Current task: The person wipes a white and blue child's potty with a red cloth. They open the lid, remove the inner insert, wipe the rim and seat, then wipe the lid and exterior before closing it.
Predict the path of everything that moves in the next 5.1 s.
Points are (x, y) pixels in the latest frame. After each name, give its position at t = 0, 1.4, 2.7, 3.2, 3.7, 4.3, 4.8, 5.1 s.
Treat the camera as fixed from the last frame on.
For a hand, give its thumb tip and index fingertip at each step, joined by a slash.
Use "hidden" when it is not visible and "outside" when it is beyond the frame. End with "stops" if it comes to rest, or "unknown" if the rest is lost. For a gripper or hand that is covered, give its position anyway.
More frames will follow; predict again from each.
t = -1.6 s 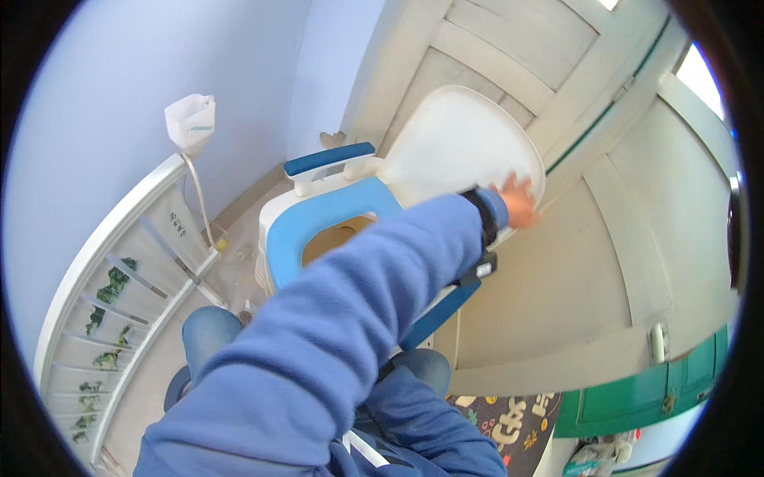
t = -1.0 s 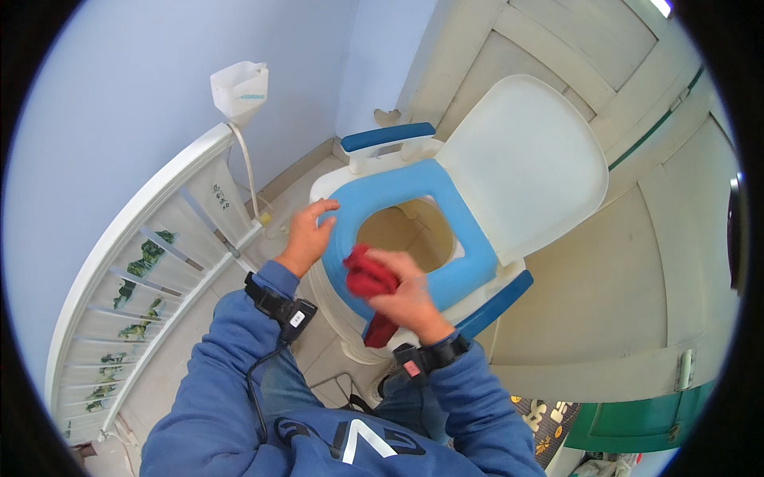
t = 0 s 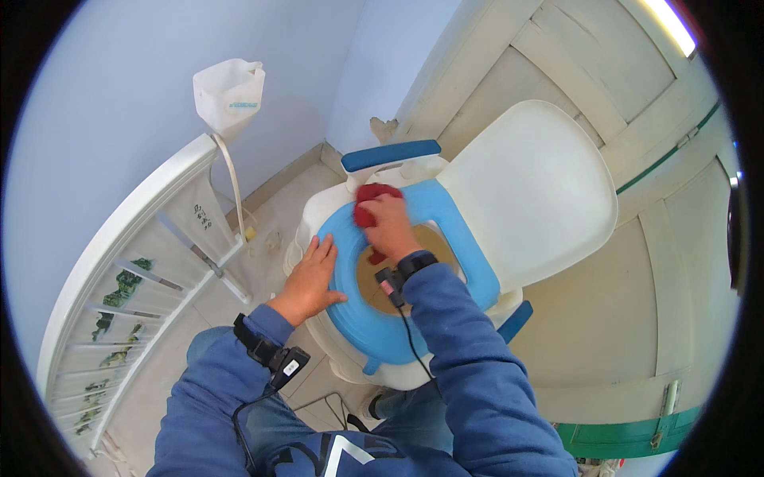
red cloth: (375, 203) (346, 298) (422, 316) (450, 299) (458, 286) (442, 218) (459, 227) (428, 206)
left hand: (340, 299)/(333, 246) (349, 225)/(350, 214) (387, 301)/(376, 265) (389, 309)/(375, 272) (390, 313)/(377, 275) (388, 315)/(373, 276) (393, 238)/(395, 205) (396, 226)/(404, 202)
right hand: (371, 224)/(362, 210) (363, 330)/(347, 323) (412, 327)/(421, 311) (465, 261)/(474, 260) (466, 247)/(469, 242) (441, 216)/(439, 203) (454, 222)/(452, 207) (423, 209)/(423, 195)

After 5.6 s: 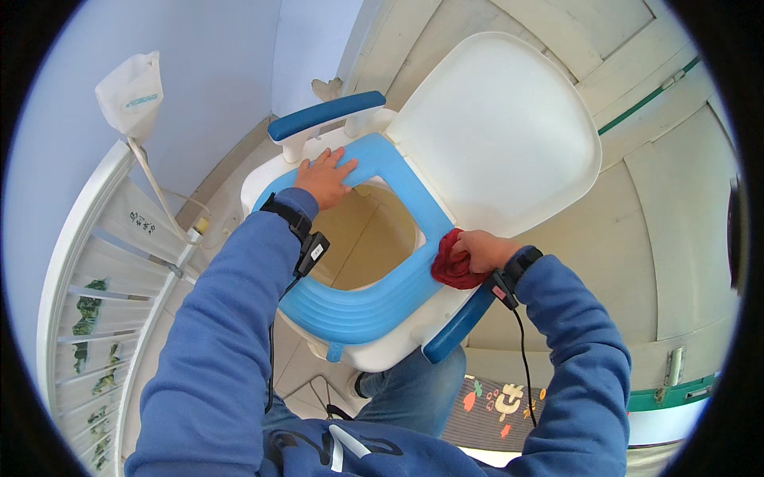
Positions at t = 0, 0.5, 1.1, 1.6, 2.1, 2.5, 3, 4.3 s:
red cloth: (452, 262) (391, 170) (443, 253) (348, 344) (359, 362) (375, 180) (316, 152) (359, 355)
left hand: (345, 190)/(353, 162) (342, 193)/(353, 164) (316, 191)/(311, 162) (298, 251)/(297, 212) (304, 240)/(288, 204) (304, 231)/(293, 197) (276, 223)/(263, 222) (265, 214)/(264, 206)
right hand: (473, 266)/(453, 260) (395, 186)/(391, 172) (443, 250)/(441, 234) (355, 365)/(347, 339) (368, 373)/(361, 327) (376, 158)/(380, 144) (318, 168)/(323, 138) (378, 384)/(359, 363)

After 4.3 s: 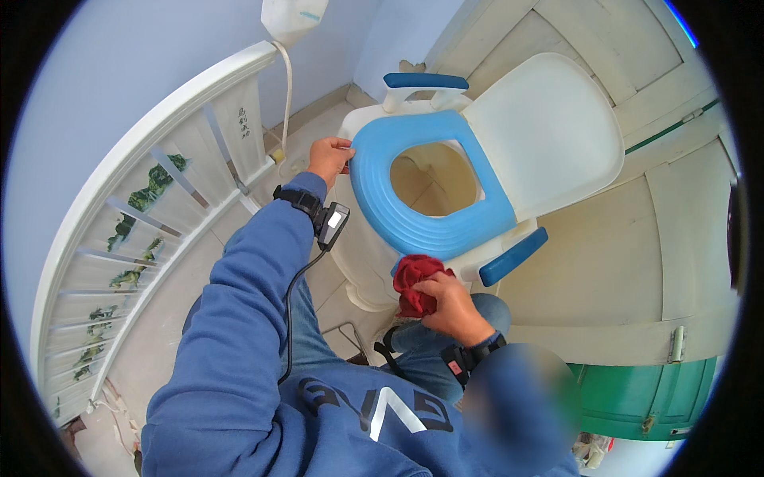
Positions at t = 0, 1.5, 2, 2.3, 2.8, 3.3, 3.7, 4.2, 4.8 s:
red cloth: (417, 281) (393, 305) (383, 325) (377, 338) (388, 330) (435, 254) (410, 271) (372, 268) (417, 239)
white potty lid: (544, 135) (544, 135) (540, 140) (471, 173) (444, 183) (432, 180) stops
left hand: (354, 150)/(352, 145) (583, 139)/(616, 130) (557, 144)/(587, 141) (436, 193)/(473, 183) (372, 214)/(391, 190) (380, 224)/(383, 188) (380, 224)/(385, 188) (378, 223)/(384, 189) (376, 182)/(370, 167)
right hand: (427, 313)/(415, 288) (364, 328)/(368, 322) (372, 333)/(373, 323) (377, 338)/(380, 331) (397, 343)/(385, 329) (422, 288)/(437, 259) (404, 296)/(410, 279) (364, 290)/(362, 279) (416, 271)/(404, 250)

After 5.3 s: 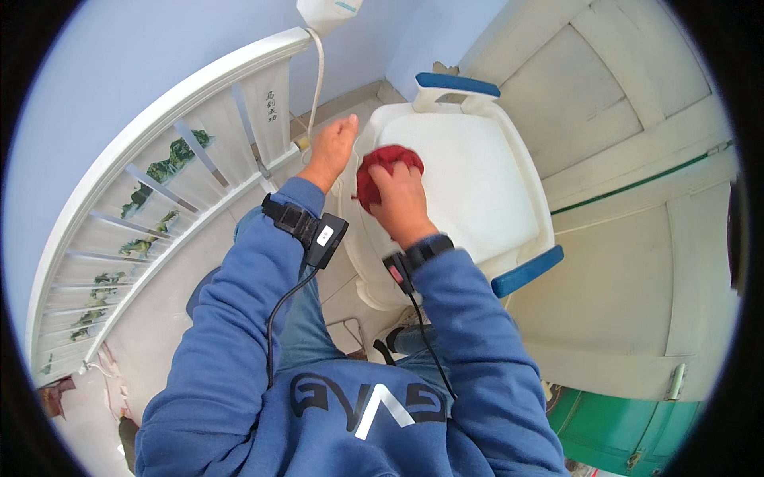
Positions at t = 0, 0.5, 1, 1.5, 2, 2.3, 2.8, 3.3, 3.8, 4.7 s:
red cloth: (386, 171) (395, 192) (385, 123) (484, 177) (433, 121) (403, 176) (481, 210) (438, 144) (507, 195) (521, 257)
left hand: (354, 119)/(358, 131) (371, 113)/(377, 121) (374, 129)/(364, 123) (393, 171)/(380, 151) (380, 163)/(373, 141) (378, 161)/(375, 152) (391, 156)/(385, 148) (391, 147)/(378, 141) (391, 145)/(384, 148) (443, 261)/(465, 234)
right hand: (376, 201)/(375, 180) (393, 216)/(389, 183) (387, 124)/(393, 108) (490, 171)/(496, 156) (431, 133)/(430, 118) (413, 215)/(399, 187) (475, 252)/(464, 216) (436, 152)/(434, 128) (503, 195)/(522, 192) (499, 289)/(519, 259)

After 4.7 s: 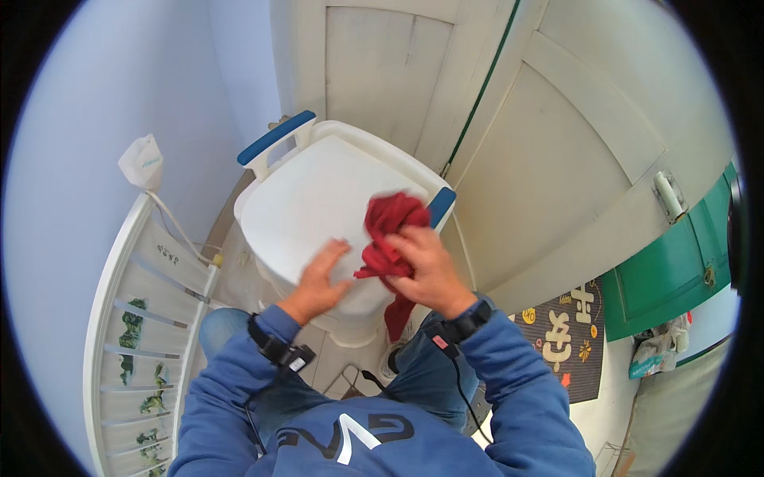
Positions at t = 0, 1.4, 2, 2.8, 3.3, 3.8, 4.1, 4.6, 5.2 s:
red cloth: (393, 233) (383, 167) (306, 126) (305, 135) (310, 129) (342, 138) (336, 137) (436, 180) (344, 135)
left hand: (347, 281)/(346, 249) (286, 237)/(287, 227) (291, 240)/(280, 218) (295, 249)/(282, 223) stops
right hand: (396, 272)/(391, 236) (384, 156)/(373, 150) (295, 131)/(297, 119) (297, 122)/(299, 116) (312, 120)/(309, 114) (346, 140)/(340, 128) (339, 133)/(333, 127) (442, 191)/(440, 187) (344, 129)/(337, 129)

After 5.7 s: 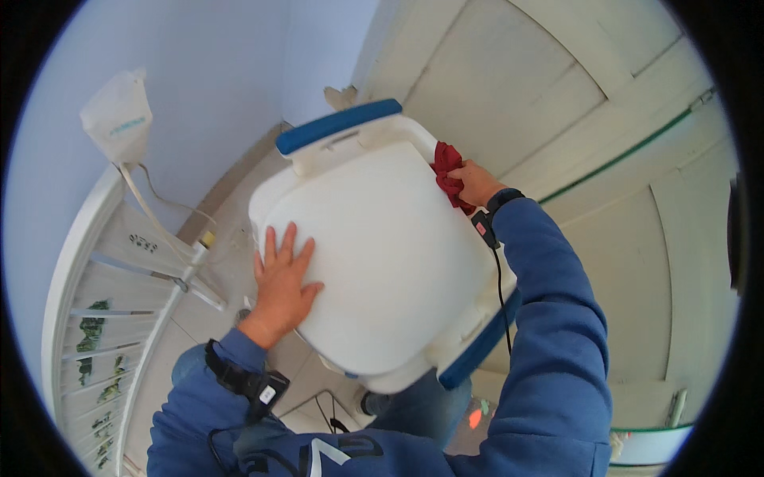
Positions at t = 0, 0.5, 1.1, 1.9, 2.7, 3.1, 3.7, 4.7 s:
red cloth: (449, 172) (508, 257) (518, 253) (489, 280) (414, 287) (435, 280) (453, 238) (454, 232)
left hand: (316, 289)/(311, 244) (318, 276)/(311, 235) (318, 274)/(309, 232) (324, 275)/(306, 229) (348, 281)/(334, 236) (429, 311)/(452, 284) (471, 289)/(480, 279) (465, 289)/(480, 274)
right hand: (462, 188)/(448, 178) (522, 271)/(516, 261) (549, 228)/(538, 231) (482, 282)/(486, 287) (494, 299)/(505, 278) (503, 307)/(501, 296) (512, 305)/(510, 300) (493, 306)/(508, 294)

